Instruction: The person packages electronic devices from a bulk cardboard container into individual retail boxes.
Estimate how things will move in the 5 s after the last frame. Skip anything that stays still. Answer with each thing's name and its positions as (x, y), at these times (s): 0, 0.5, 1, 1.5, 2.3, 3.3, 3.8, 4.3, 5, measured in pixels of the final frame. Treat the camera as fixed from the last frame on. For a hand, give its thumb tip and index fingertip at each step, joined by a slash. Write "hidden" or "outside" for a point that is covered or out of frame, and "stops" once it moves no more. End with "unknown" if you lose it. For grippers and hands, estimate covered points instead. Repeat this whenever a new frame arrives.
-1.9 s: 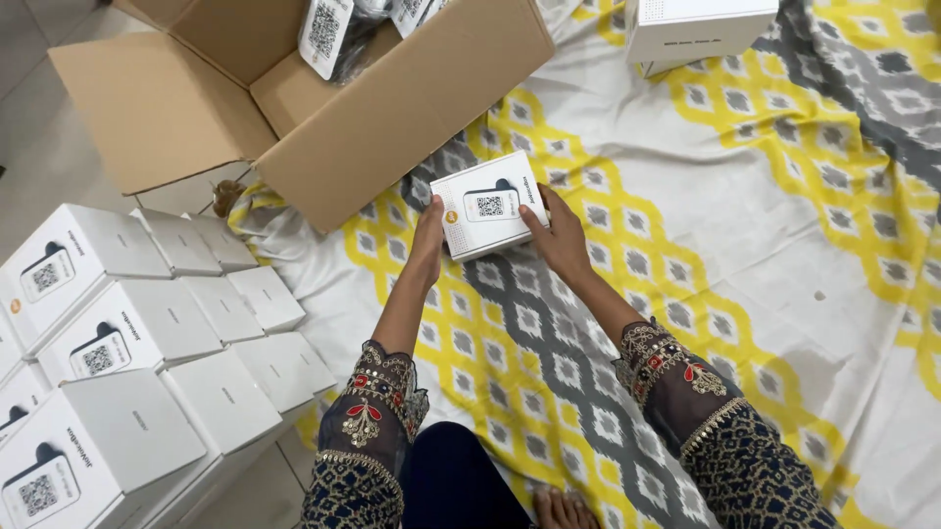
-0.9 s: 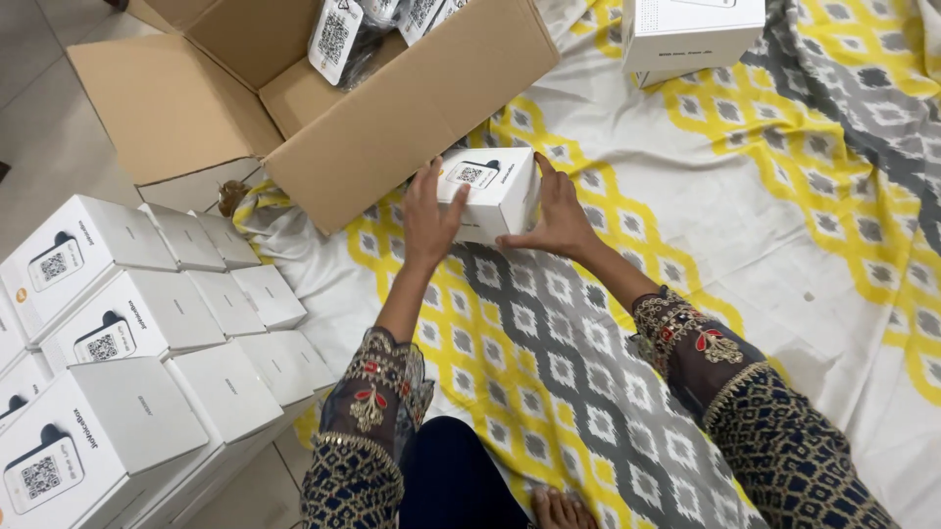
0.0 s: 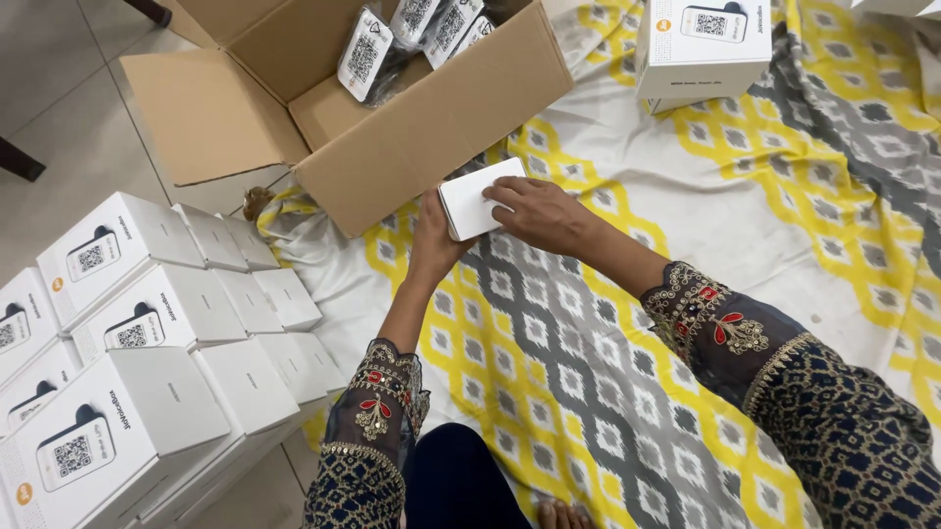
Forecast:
white retail box with QR picture: (482, 203) (473, 205) (482, 217) (485, 225) (491, 217) (492, 220) (501, 179) stops
bagged QR code device: (365, 54) (365, 54) (365, 54) (365, 54) (365, 54) (365, 54) (365, 54) (365, 54) (397, 82)
left hand: (478, 233)/(447, 182) (473, 237)/(442, 188) (465, 242)/(439, 193) (473, 227)/(428, 193) (477, 259)/(448, 211) (470, 261)/(446, 213) (434, 204)/(423, 199) (398, 170)/(400, 178) (429, 137)/(377, 99)
right hand: (507, 225)/(505, 215) (495, 239)/(485, 214) (481, 168)/(476, 151) (479, 122)/(471, 107) (507, 244)/(500, 219) (499, 227)/(474, 203) (469, 209)/(446, 184) (422, 153)/(429, 151) (409, 129)/(421, 117)

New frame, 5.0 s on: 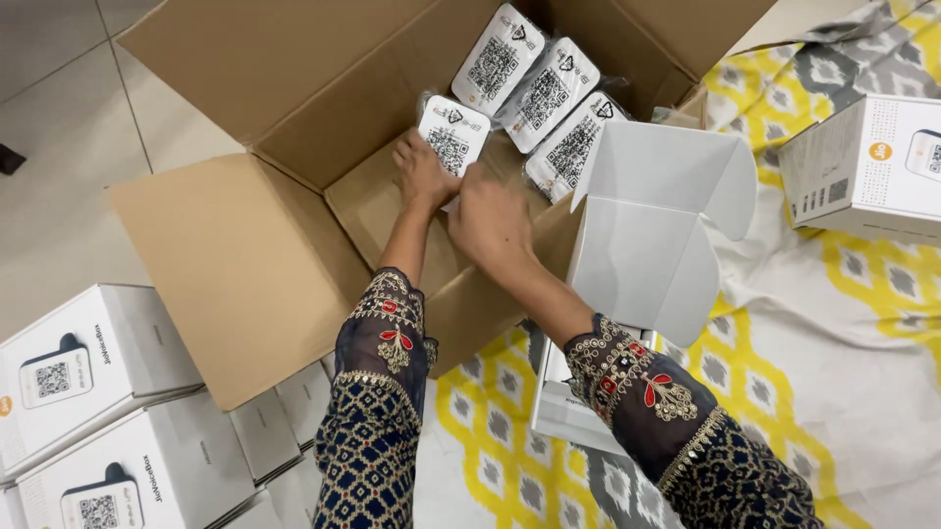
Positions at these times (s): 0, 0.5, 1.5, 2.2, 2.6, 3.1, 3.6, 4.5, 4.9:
white retail box with QR picture: (617, 331) (617, 331) (569, 304) (565, 304) (567, 306) (562, 290) (565, 309) (563, 337) (561, 336)
bagged QR code device: (450, 143) (404, 179) (622, 447) (656, 465) (674, 488) outside stops
left hand: (472, 180)/(414, 129) (426, 176)/(316, 111) (568, 321)/(622, 334) (537, 385)/(558, 302) (539, 389)/(566, 294) (501, 269)/(499, 248) (466, 247)/(506, 240) (515, 279)/(525, 274) (518, 281)/(527, 275)
right hand: (460, 203)/(475, 189) (473, 144)/(479, 140) (584, 338)/(602, 326) (579, 384)/(586, 306) (580, 365)/(587, 297) (630, 280)/(619, 264) (666, 257)/(615, 257) (621, 271)/(591, 276) (617, 274)/(586, 275)

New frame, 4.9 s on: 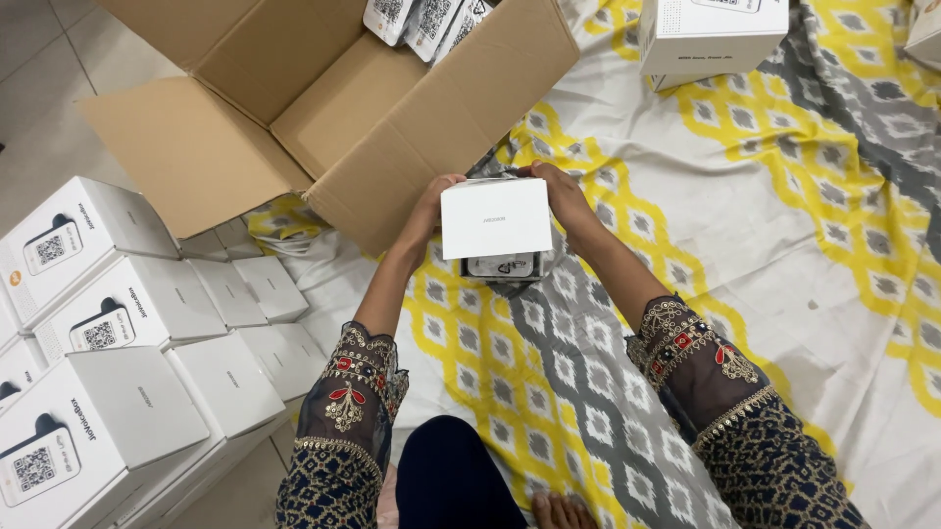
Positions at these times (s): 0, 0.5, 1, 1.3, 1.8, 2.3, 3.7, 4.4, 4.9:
white retail box with QR picture: (497, 228) (499, 235) (502, 254) (505, 246) (542, 206) (543, 166) (290, 153) (38, 285) outside
left hand: (451, 182)/(465, 184) (455, 188)/(466, 185) (467, 219)/(455, 204) (463, 214)/(469, 223) (487, 138)/(507, 164) (522, 161)/(510, 132) (214, 145)/(242, 144) (33, 327)/(11, 336) (43, 274)/(31, 293)
right hand: (540, 163)/(518, 175) (521, 176)/(510, 187) (493, 268)/(547, 193) (512, 234)/(559, 189) (578, 136)/(563, 168) (567, 168)/(570, 127) (343, 116)/(391, 103) (96, 300)/(133, 234) (56, 280)/(50, 245)

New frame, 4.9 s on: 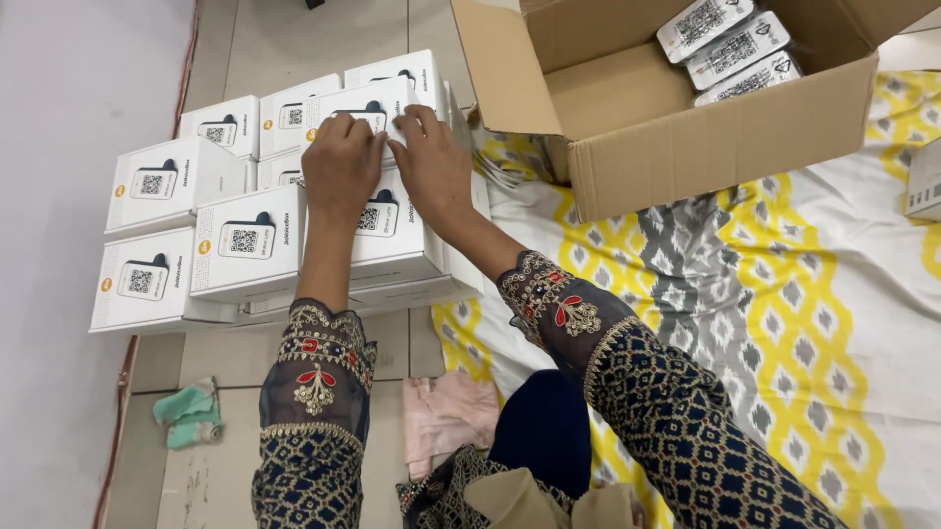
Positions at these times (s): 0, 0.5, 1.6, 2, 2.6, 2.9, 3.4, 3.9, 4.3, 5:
white retail box with QR picture: (360, 121) (417, 116) hidden hidden hidden hidden hidden hidden hidden hidden
white retail box with QR picture: (926, 179) (926, 179) outside outside (932, 335) (790, 329) (788, 332) (761, 344) (868, 342) (849, 346)
left hand: (378, 134)/(363, 144) (599, 142)/(617, 112) (882, 294)/(917, 252) (883, 296)/(938, 252) (709, 302)/(711, 294) (696, 307)/(683, 288) (685, 302)/(698, 307) (677, 327)/(681, 327) (724, 314)/(705, 273) (809, 404)/(768, 294)
right hand: (391, 145)/(400, 117) (617, 157)/(628, 111) outside outside (804, 359)/(792, 299) (762, 376)/(839, 299) (804, 398)/(846, 341) (852, 402)/(833, 360) (866, 359)/(877, 361) (900, 357)/(903, 348)

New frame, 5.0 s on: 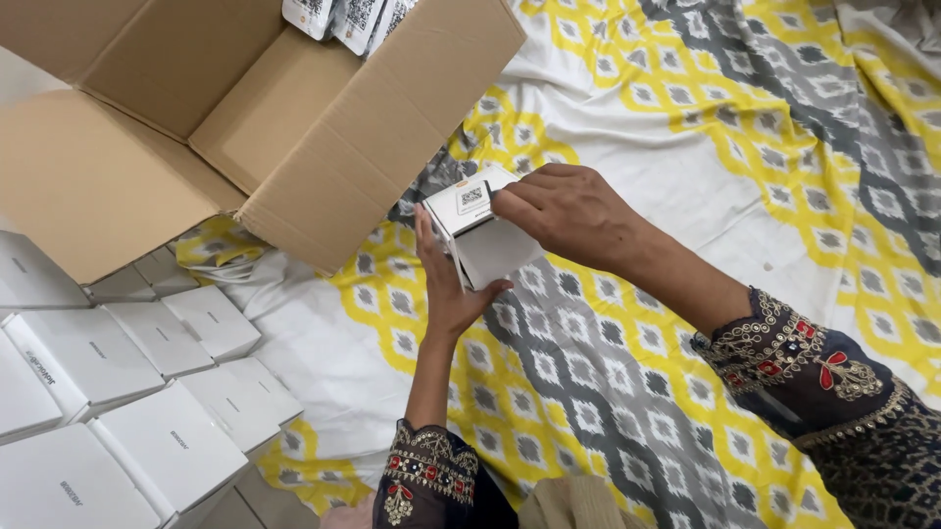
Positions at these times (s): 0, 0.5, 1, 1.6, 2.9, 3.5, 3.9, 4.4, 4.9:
white retail box with QR picture: (485, 229) (514, 240) (516, 225) (511, 217) (506, 215) (500, 204) stops
QR code device with black stand: (393, 19) (393, 19) (393, 19) (393, 19) (393, 19) (393, 19) (372, 28) (359, 17) (348, 40)
left hand: (518, 279)/(424, 214) (504, 258)/(459, 217) (515, 289)/(487, 260) (515, 269)/(491, 244) (487, 252)/(482, 202) (427, 146)/(423, 119) (365, 44)/(355, 50) (364, 30)/(347, 47) (326, 37)/(309, 47)
right hand: (517, 216)/(510, 208) (526, 190)/(524, 187) (490, 74)/(495, 69) (526, 179)/(501, 133) (523, 259)/(493, 165) (460, 168)/(430, 111) (383, 4)/outside (377, 17)/outside outside

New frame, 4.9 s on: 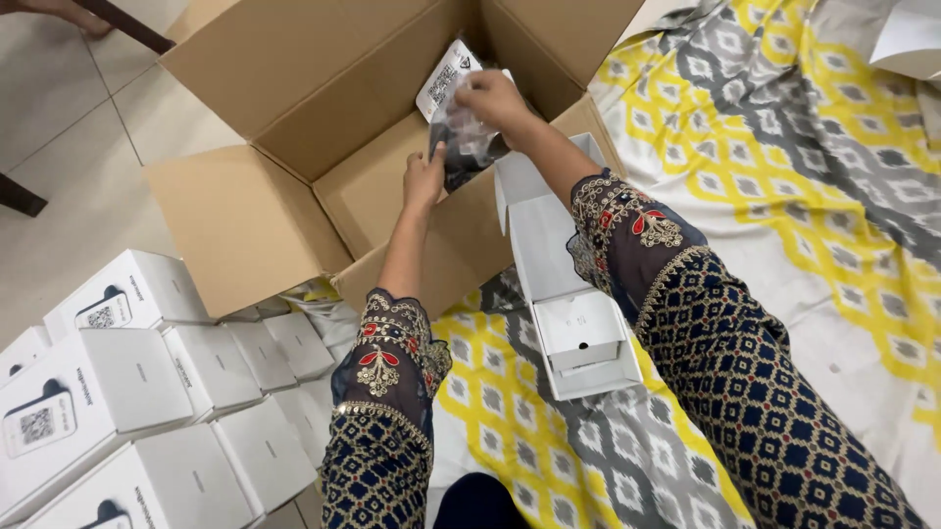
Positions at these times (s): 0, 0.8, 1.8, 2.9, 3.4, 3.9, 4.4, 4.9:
white retail box with QR picture: (573, 309) (573, 309) (573, 309) (573, 309) (573, 309) (581, 289) (576, 280) (575, 274)
bagged QR code device: (480, 104) (499, 120) (479, 58) (571, 209) (587, 312) (582, 320) (583, 315) (580, 308)
QR code device with black stand: (459, 154) (450, 193) (439, 185) stops
clear plastic bag: (468, 129) (473, 147) (418, 122) (373, 225) stops
left hand: (439, 146)/(422, 149) (456, 140)/(448, 106) (369, 125)/(361, 106) (571, 212)/(546, 178) (564, 286)/(565, 287) (580, 379)/(552, 301) (573, 378)/(556, 300) (511, 260)/(506, 256)
right hand: (456, 103)/(456, 107) (478, 124)/(476, 96) (495, 113)/(516, 7) (541, 273)/(629, 202) (602, 382)/(626, 293) (601, 388)/(621, 295) (620, 367)/(615, 282) (642, 235)/(628, 236)

